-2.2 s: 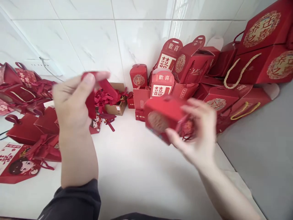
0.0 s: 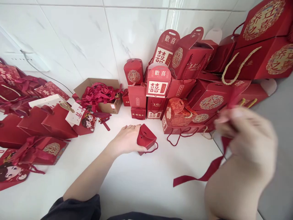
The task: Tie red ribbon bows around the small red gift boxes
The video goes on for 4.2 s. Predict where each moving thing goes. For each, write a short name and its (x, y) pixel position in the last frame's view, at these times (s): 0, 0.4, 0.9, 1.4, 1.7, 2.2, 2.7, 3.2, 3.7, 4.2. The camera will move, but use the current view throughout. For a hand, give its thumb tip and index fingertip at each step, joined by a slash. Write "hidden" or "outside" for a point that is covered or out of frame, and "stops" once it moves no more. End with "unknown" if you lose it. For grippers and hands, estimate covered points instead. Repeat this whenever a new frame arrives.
small red gift box with cord handle: (146, 139) (142, 144) (141, 144) (140, 144) (140, 146) (141, 148) (141, 148) (141, 148) (141, 148) (143, 146)
red satin ribbon: (215, 165) (181, 155) (180, 152) (172, 149) (162, 149) (164, 157) (160, 158) (159, 157) (158, 157) hidden
left hand: (147, 151)/(144, 131) (138, 150)/(144, 135) (142, 141)/(148, 137) (141, 133)/(142, 136) (137, 125)/(139, 127) (139, 152)/(139, 132) (131, 135)/(137, 128) (133, 137)/(137, 136) (131, 133)/(130, 137) unknown
right hand: (206, 116)/(199, 127) (158, 141)/(167, 149) (154, 137)/(162, 146) (151, 133)/(153, 136) (144, 134)/(143, 128) (149, 125)/(154, 124) (141, 133)/(142, 133) (140, 134)/(134, 136) (141, 134)/(135, 134) (158, 135)/(161, 140)

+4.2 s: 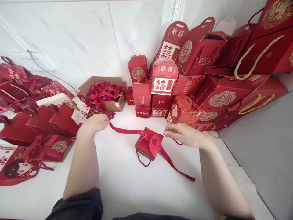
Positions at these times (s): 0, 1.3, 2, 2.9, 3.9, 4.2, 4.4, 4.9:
small red gift box with cord handle: (149, 144) (140, 144) (145, 150) stops
red satin ribbon: hidden (151, 137) (162, 136) (153, 131) (158, 130) (159, 131) (159, 133) (162, 120)
right hand: (165, 133)/(167, 138) (169, 132)/(167, 132) (196, 117)/(191, 125) (152, 130)/(151, 138) (159, 125)/(161, 129) (161, 124)/(162, 131) (163, 122)/(163, 132) (179, 98)/(178, 114)

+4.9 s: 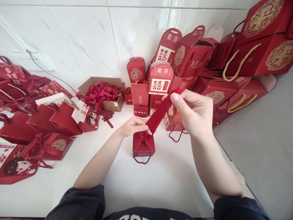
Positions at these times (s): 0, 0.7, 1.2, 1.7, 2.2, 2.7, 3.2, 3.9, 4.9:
small red gift box with cord handle: (144, 144) (153, 146) (153, 145) (154, 144) (154, 144) (153, 144) (154, 143) stops
red satin ribbon: (158, 116) (160, 117) (155, 120) (154, 132) (154, 131) (154, 130) (165, 130) (147, 147) (148, 143)
left hand: (150, 128)/(152, 134) (153, 143)/(156, 140) (156, 142)/(155, 141) (155, 142)/(154, 142) (154, 142)/(153, 142) (154, 142)/(155, 140) (155, 142)/(156, 141) (157, 139)/(157, 140) (156, 143)/(156, 143)
right hand: (172, 95)/(172, 109) (171, 87)/(171, 103) (160, 100)/(156, 97) (159, 139)/(154, 130) (155, 138)/(155, 135) (154, 134)/(150, 131) (182, 122)/(181, 130) (127, 168)/(129, 173) (166, 131)/(163, 134)

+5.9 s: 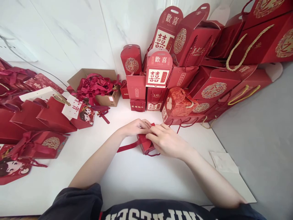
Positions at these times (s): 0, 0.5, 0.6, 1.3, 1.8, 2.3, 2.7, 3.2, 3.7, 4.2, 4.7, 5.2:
red satin ribbon: (137, 143) (149, 133) (149, 133) (146, 133) (150, 125) (150, 126) (151, 127) (148, 125) (150, 125) (152, 125) (156, 124) (153, 123)
right hand: (153, 139)/(150, 140) (158, 133)/(156, 130) (157, 132)/(155, 131) (148, 127)/(150, 122) (161, 112)/(160, 112) (154, 127)/(148, 121) (156, 127)/(154, 133) (150, 126)/(145, 129) (151, 131)/(146, 123) (150, 131)/(153, 132) (162, 111)/(168, 113) (162, 110)/(159, 110)

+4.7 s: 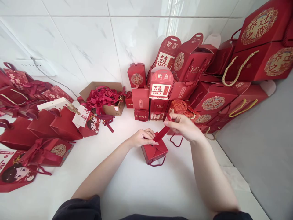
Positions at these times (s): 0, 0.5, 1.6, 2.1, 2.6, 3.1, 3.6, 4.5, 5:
red satin ribbon: (161, 134) (157, 133) (155, 136) (157, 131) (156, 135) (158, 132) (159, 134) (161, 133) (151, 147)
right hand: (166, 121)/(171, 123) (166, 121)/(163, 121) (158, 136)/(154, 136) (157, 117)/(163, 124) (159, 142)/(155, 139) (160, 134)/(159, 135) (161, 132)/(160, 135) (170, 129)/(169, 130) (129, 170)/(133, 176)

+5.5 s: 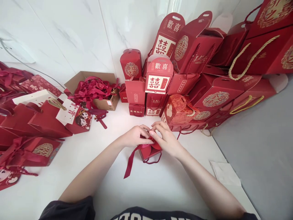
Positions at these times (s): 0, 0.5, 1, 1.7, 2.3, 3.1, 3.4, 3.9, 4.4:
red satin ribbon: (137, 150) (149, 143) (149, 148) (152, 145) (152, 143) (162, 141) (161, 150) (158, 142) (151, 143)
left hand: (153, 143)/(148, 146) (152, 143)/(153, 143) (151, 145)/(152, 145) (148, 140)/(150, 140) (150, 140)/(152, 140) (149, 140)/(151, 140) (149, 140)/(151, 140) (147, 141)/(152, 140) (147, 142)/(143, 138)
right hand: (149, 135)/(149, 137) (158, 140)/(159, 142) (157, 149)/(155, 149) (153, 138)/(150, 139) (158, 139)/(154, 134) (173, 146)/(166, 135) (163, 142)/(165, 146) (159, 139)/(162, 151) (164, 145)/(167, 151)

